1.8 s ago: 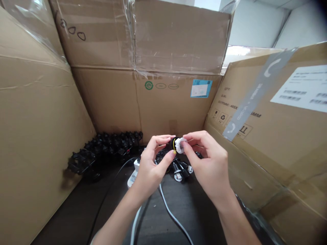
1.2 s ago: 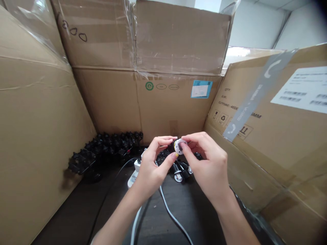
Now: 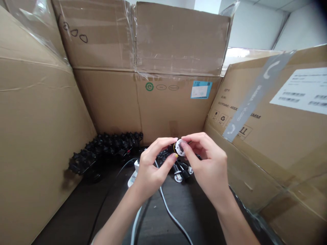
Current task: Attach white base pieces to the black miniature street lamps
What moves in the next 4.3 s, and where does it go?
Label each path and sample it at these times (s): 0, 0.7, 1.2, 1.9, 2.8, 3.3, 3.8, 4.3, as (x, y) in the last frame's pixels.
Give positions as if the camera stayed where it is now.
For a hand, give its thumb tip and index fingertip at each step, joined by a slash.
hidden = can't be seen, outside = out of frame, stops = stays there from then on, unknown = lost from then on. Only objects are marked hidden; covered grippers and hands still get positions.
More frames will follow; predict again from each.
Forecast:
black miniature three-lantern street lamp: (172, 148) (172, 150) (172, 150) (166, 141) (166, 131) (161, 132) (160, 132) (171, 136)
round white base piece: (181, 148) (181, 149) (181, 149) (175, 147) (174, 149) (174, 145) (176, 145) (169, 143)
left hand: (176, 155)/(179, 142) (178, 159)/(180, 143) (179, 159)/(178, 139) (172, 156)/(173, 149) (171, 150)/(173, 138) (173, 149)/(168, 138) (173, 151)/(169, 138) (166, 142)/(168, 134)
right hand: (185, 144)/(182, 143) (185, 145)/(181, 144) (185, 146)/(180, 144) (175, 149)/(173, 138) (177, 148)/(171, 142) (182, 145)/(175, 145) (183, 144)/(180, 145) (174, 147)/(176, 141)

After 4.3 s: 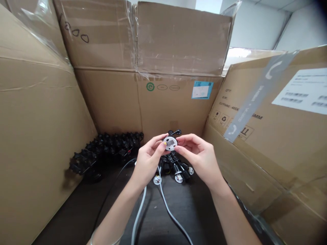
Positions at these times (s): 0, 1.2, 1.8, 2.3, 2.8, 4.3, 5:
black miniature three-lantern street lamp: (172, 137) (172, 137) (171, 136) (166, 137) (168, 135) (166, 143) (170, 133)
left hand: (167, 142)/(169, 134) (172, 148)/(173, 138) (172, 151)/(171, 136) (171, 150)/(170, 133) (171, 150)/(169, 133) (172, 152)/(175, 137) (169, 146)/(170, 141)
right hand: (175, 147)/(177, 142) (176, 147)/(177, 142) (176, 147)/(176, 142) (176, 144)/(170, 139) (174, 145)/(170, 138) (177, 146)/(173, 149) (170, 151)/(170, 143)

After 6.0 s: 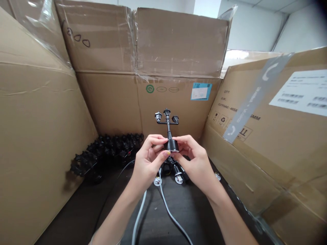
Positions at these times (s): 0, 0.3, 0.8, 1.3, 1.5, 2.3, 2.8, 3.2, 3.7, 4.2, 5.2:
black miniature three-lantern street lamp: (169, 132) (170, 133) (172, 134) (174, 135) (174, 135) (172, 135) (171, 134) (171, 138) (169, 148) (167, 139) (168, 147)
right hand: (171, 152)/(171, 142) (170, 153)/(172, 145) (172, 155)/(171, 148) (172, 156)/(174, 149) (174, 155)/(174, 148) (175, 153)/(173, 144) (176, 152)/(172, 142) (175, 150)/(171, 145) (176, 145)/(170, 144) (174, 150)/(169, 143) (173, 147)/(168, 144)

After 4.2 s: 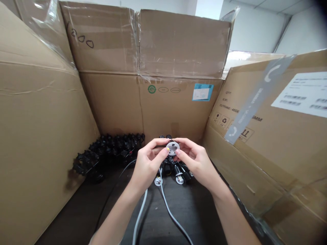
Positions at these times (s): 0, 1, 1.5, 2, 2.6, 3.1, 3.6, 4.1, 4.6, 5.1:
black miniature three-lantern street lamp: (169, 140) (170, 147) (169, 142) (170, 139) (169, 139) (170, 140) (172, 141) (170, 148) (168, 140) (172, 139)
left hand: (171, 148)/(172, 143) (170, 147)/(169, 144) (170, 149)/(167, 147) (168, 148)/(169, 147) (169, 150)/(170, 149) (171, 151)/(171, 150) (173, 153)/(172, 150) (170, 148)/(169, 145) stops

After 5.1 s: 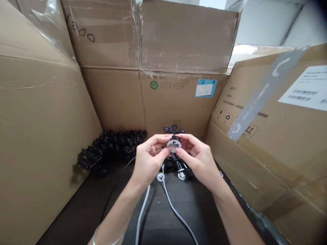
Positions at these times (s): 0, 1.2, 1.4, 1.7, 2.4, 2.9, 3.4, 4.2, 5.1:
black miniature three-lantern street lamp: (175, 135) (161, 133) (160, 133) (110, 126) (99, 166) (100, 164) (100, 164) (100, 160) (99, 161)
left hand: (175, 148)/(174, 140) (166, 139)/(167, 137) (165, 138)/(165, 136) (122, 134)/(119, 128) (106, 171)/(102, 170) (110, 169)/(106, 167) stops
right hand: (176, 148)/(174, 139) (176, 155)/(168, 149) (174, 156)/(167, 147) (177, 155)/(172, 140) (181, 157)/(177, 150) (178, 161)/(172, 156) (191, 149)/(187, 145) (189, 167)/(191, 168) (191, 153)/(191, 151)

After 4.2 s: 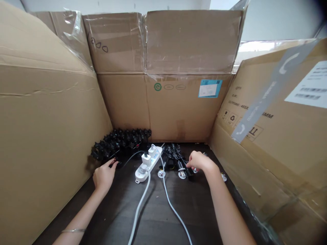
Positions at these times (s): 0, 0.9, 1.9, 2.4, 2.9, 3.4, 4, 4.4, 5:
black miniature street lamp with yellow wire: hidden hidden (173, 144) (162, 137) (163, 141) (162, 144) (163, 145) (164, 145) (164, 149)
round white base piece: hidden hidden hidden hidden hidden hidden (173, 142) (172, 143) (167, 145)
right hand: (189, 166)/(190, 167) (190, 152)/(191, 150) (179, 149)/(176, 142) (220, 153)/(216, 153) (218, 164)/(215, 159) (208, 156)/(210, 157) (174, 138)/(174, 136) (172, 139)/(172, 138) (167, 141)/(167, 140)

